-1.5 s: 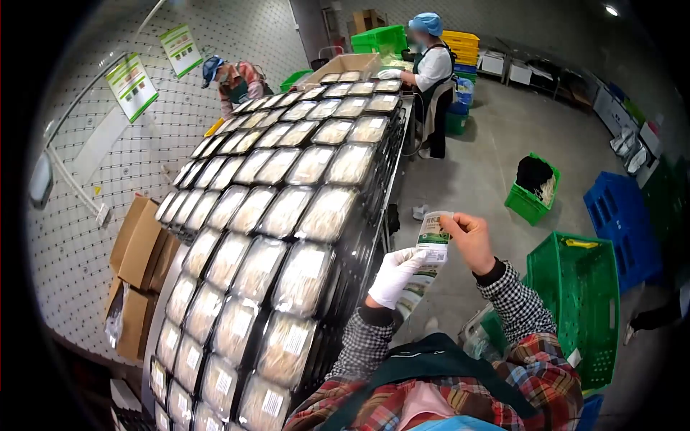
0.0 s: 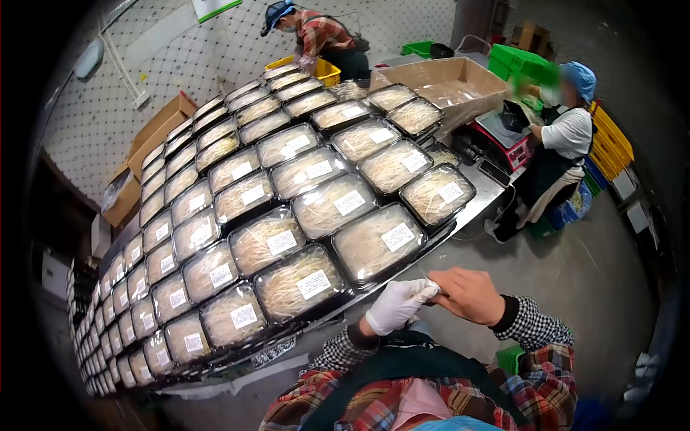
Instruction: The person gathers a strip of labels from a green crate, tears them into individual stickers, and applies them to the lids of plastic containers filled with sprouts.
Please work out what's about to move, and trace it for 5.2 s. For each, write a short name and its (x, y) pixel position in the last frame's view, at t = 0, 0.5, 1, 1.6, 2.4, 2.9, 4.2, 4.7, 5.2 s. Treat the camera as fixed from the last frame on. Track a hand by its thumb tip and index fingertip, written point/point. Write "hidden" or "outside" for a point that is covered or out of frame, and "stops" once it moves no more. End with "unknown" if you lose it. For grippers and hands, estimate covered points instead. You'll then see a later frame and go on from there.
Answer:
strip of labels: (428, 289) (435, 277) (419, 278) (410, 251) (406, 274) (376, 264) (355, 229) (372, 224) (328, 285)
green and white label: hidden (478, 174) (430, 201) stops
green and white label: hidden hidden hidden hidden (422, 152) (385, 172) hidden hidden (385, 171)
green and white label: hidden hidden hidden hidden hidden hidden hidden (364, 153) (329, 115)
left hand: (432, 292)/(436, 294) (431, 303)/(435, 295) (415, 294)/(418, 285) (410, 263)/(403, 256) (409, 288)/(406, 277) (385, 278)/(383, 268) (369, 245)/(343, 229) (373, 224)/(360, 220) (326, 291)/(329, 287)
right hand: (437, 296)/(434, 277) (496, 172)/(484, 175) (443, 212)/(439, 205) (441, 245)/(427, 219) (433, 135)/(430, 132) (394, 186)/(378, 158) (383, 178)/(358, 177) (366, 129)/(356, 126) (329, 118)/(331, 103)

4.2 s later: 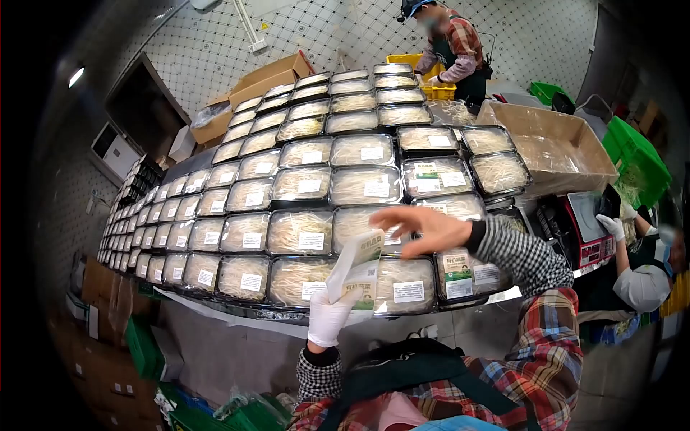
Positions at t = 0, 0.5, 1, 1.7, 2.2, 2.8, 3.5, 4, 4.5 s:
strip of labels: (358, 272) (371, 277) (310, 304) (263, 313) (254, 308) (251, 333) (308, 328) (319, 339) (277, 318)
green and white label: hidden (383, 213) (413, 136) stops
green and white label: hidden hidden hidden hidden hidden hidden hidden (308, 321) (350, 233)
left hand: (361, 293)/(349, 266) (370, 278)/(364, 267) (304, 308)/(311, 305) (231, 333)/(238, 289) (263, 310)/(262, 288) (250, 337)/(255, 324) (306, 333)/(311, 327) (313, 341)/(314, 336) (271, 316)/(276, 312)
right hand: (399, 241)/(385, 226) (399, 187)/(391, 179) (412, 139)/(420, 124) (280, 287)/(280, 280) (279, 325)/(265, 313) (366, 288)/(371, 273) (328, 340)/(323, 313) (318, 319)/(310, 316) (347, 245)/(351, 213)

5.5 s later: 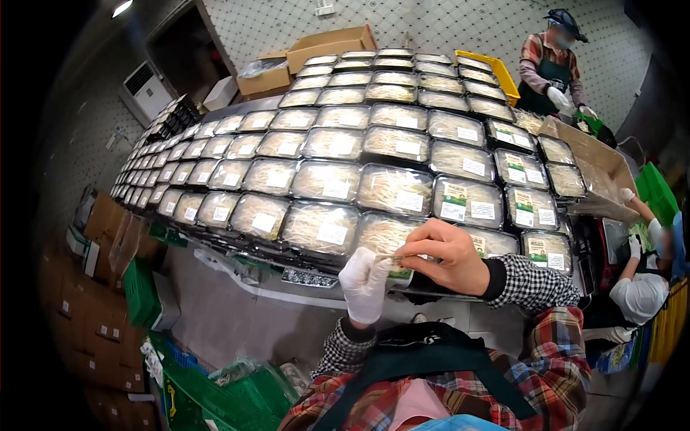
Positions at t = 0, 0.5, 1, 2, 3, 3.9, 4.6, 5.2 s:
strip of labels: (395, 267) (399, 254) (412, 227) (380, 237) (294, 278) (327, 258) (300, 243) (304, 240)
green and white label: hidden hidden hidden hidden hidden (382, 164) (379, 187) (379, 187)
left hand: (395, 259)/(391, 256) (401, 259)/(404, 254) (413, 225)/(413, 216) (365, 255)/(364, 257) (291, 292)/(293, 281) (320, 278)/(325, 268) (304, 241)/(300, 235) (296, 248)/(300, 247)
right hand: (406, 263)/(404, 250) (450, 150)/(455, 144) (426, 221)/(420, 210) (415, 153)/(409, 140) (372, 249)/(382, 221) (384, 162)/(388, 157) (308, 233)/(304, 225) (382, 139)/(392, 125)

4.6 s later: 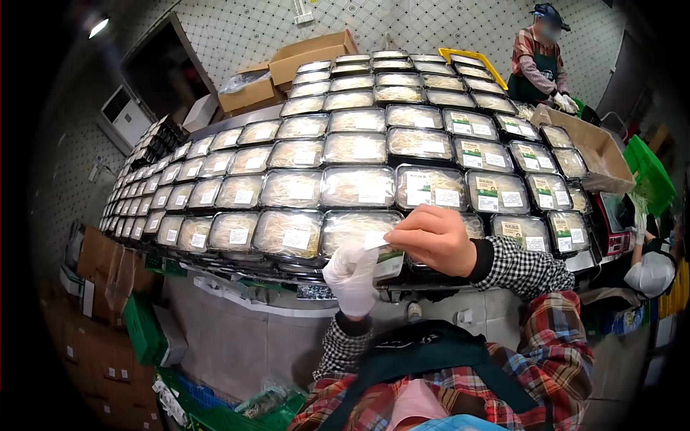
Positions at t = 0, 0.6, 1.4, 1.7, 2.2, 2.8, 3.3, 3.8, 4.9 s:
strip of labels: (384, 254) (367, 251) (368, 229) (359, 243) (348, 241) (353, 245) (362, 239) (364, 235) (361, 242)
green and white label: hidden hidden (369, 210) (401, 111) stops
left hand: (383, 251)/(375, 245) (360, 262)/(362, 259) (373, 221)/(368, 215) (359, 255)/(359, 248) (350, 253)/(349, 246) (356, 258)/(354, 249) (364, 250)/(360, 242) (366, 246)/(364, 238) (361, 255)/(355, 242)
right hand: (396, 242)/(394, 233) (407, 140)/(413, 125) (384, 161)/(380, 156) (403, 96)/(408, 92) (408, 121)/(408, 117) (403, 139)/(402, 139) (399, 145)/(398, 144) (408, 132)/(411, 133) (380, 187)/(370, 176)

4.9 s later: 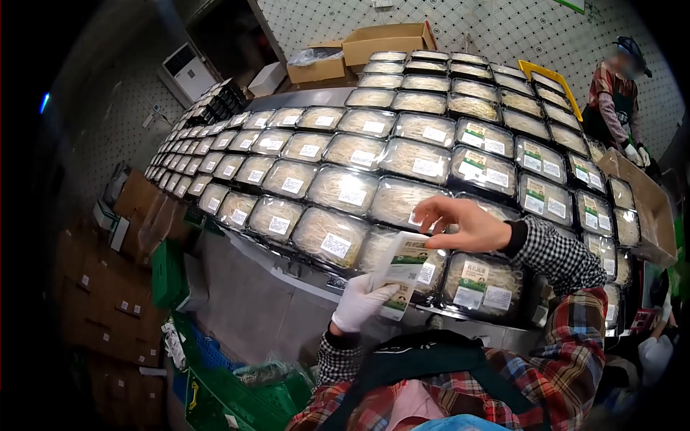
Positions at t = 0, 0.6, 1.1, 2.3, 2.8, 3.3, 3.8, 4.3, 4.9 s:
strip of labels: (399, 274) (330, 302) (313, 305) (302, 298) (323, 269) (316, 270) (303, 259) (306, 256) (320, 241)
green and white label: hidden hidden hidden hidden (396, 176) (397, 200) stops
left hand: (395, 287)/(393, 270) (335, 289)/(327, 285) (316, 289)/(313, 278) (311, 298)/(307, 284) (320, 288)/(324, 278) (320, 285)/(316, 262) (304, 244)/(302, 244) (310, 261)/(312, 256) (322, 226)/(318, 219)
right hand: (432, 231)/(424, 212) (341, 296)/(331, 287) (323, 300)/(323, 288) (315, 300)/(311, 291) (394, 178)/(401, 173) (324, 252)/(326, 241) (306, 252)/(304, 240) (406, 150)/(416, 144) (325, 220)/(323, 211)

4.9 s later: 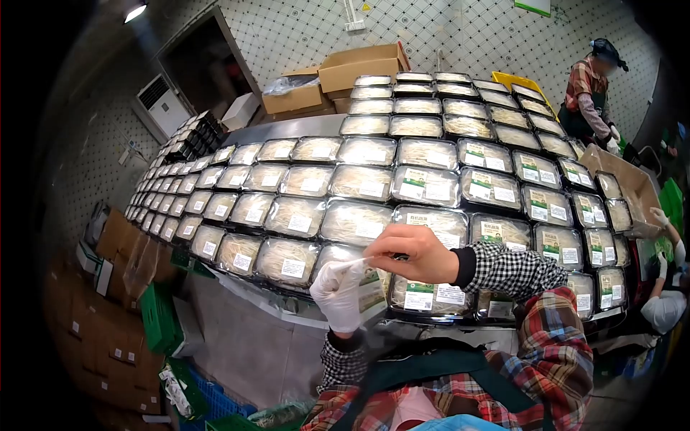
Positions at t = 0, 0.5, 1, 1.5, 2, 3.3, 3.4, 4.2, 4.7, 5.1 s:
strip of labels: (369, 284) (362, 285) (329, 308) (325, 307) (304, 303) (268, 308) (262, 311) (272, 291) (275, 277) (256, 277)
green and white label: hidden hidden hidden hidden hidden hidden hidden hidden (269, 250) (347, 179)
left hand: (364, 268)/(358, 262) (356, 265)/(353, 265) (337, 310)/(337, 299) (326, 312)/(328, 306) (307, 308)/(306, 293) (271, 306)/(266, 292) (266, 302)/(260, 296) (271, 300)/(277, 294) (277, 278)/(277, 270) (256, 287)/(259, 278)
right hand: (376, 263)/(372, 254) (370, 270)/(354, 251) (421, 124)/(424, 127) (415, 152)/(424, 127) (309, 288)/(304, 269) (276, 308)/(271, 298) (269, 306)/(263, 299) (297, 255)/(305, 239) (262, 230)/(256, 225) (341, 184)/(352, 165)

